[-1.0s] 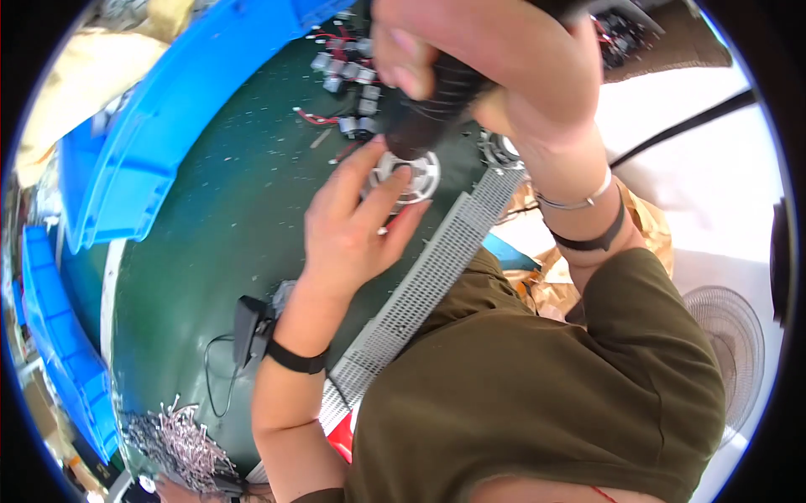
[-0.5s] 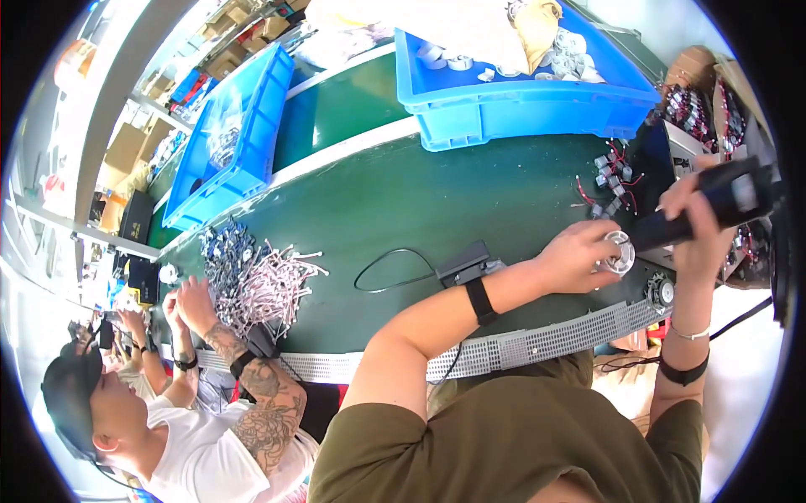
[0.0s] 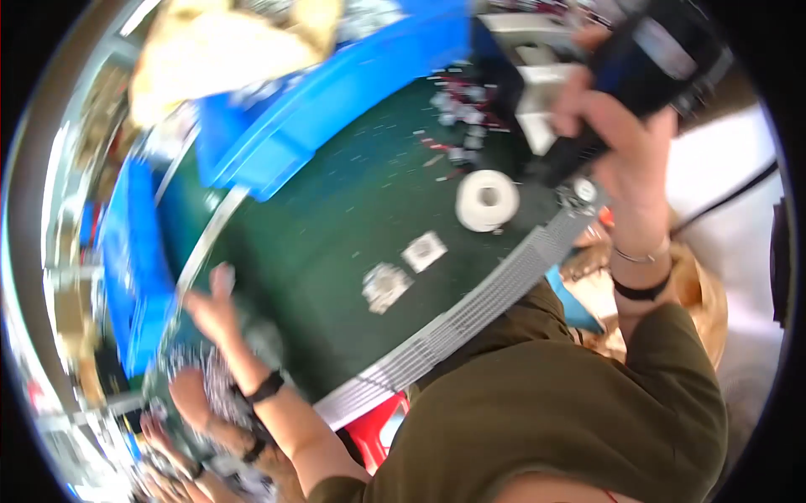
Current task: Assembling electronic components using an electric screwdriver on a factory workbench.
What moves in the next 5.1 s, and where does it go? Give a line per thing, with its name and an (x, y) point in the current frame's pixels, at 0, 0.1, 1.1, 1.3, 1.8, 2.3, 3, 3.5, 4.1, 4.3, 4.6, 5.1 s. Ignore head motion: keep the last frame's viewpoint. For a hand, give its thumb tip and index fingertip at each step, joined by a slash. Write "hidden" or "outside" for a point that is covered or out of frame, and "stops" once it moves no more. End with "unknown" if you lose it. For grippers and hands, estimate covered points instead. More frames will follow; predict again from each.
black electric screwdriver: (636, 75) (628, 78) outside outside outside outside outside outside outside outside outside (595, 59)
round white plastic housing: (255, 284) (217, 301) stops
round white plastic housing: hidden hidden hidden hidden hidden (303, 101) (485, 198) (490, 195) stops
small dark motor with red wires: hidden hidden (461, 156) (481, 152) (487, 158) (542, 157) (505, 177) (503, 170) (493, 194) stops
left hand: (215, 272)/(185, 281) (193, 253)/(172, 262) (432, 160)/(433, 155) (311, 88)/(312, 79) outside (292, 86)/(298, 76) (494, 220)/(486, 161) (499, 224)/(480, 163) (502, 224)/(489, 163) (502, 225)/(488, 160) (497, 226)/(492, 192) (492, 221)/(496, 198)
right hand: (571, 112)/(562, 54) (561, 96)/(568, 37) (467, 177)/(464, 130) (472, 175)/(468, 139) (485, 178)/(482, 148) (533, 176)/(537, 141) (509, 194)/(502, 168) (514, 185)/(509, 165) (520, 203)/(503, 196) (523, 205)/(498, 198) outside outside

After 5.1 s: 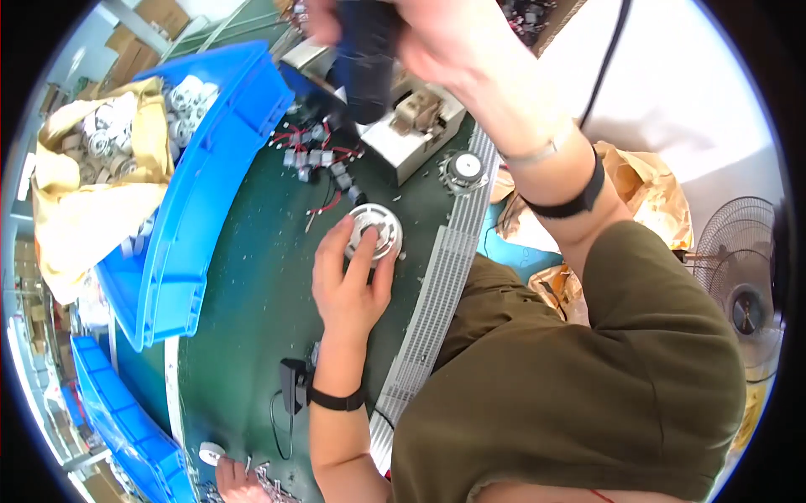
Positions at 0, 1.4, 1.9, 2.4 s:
black electric screwdriver: (368, 48) (465, 71) (460, 73) (456, 76)
right hand: outside (431, 24)/outside (434, 19)/outside (420, 22)/outside

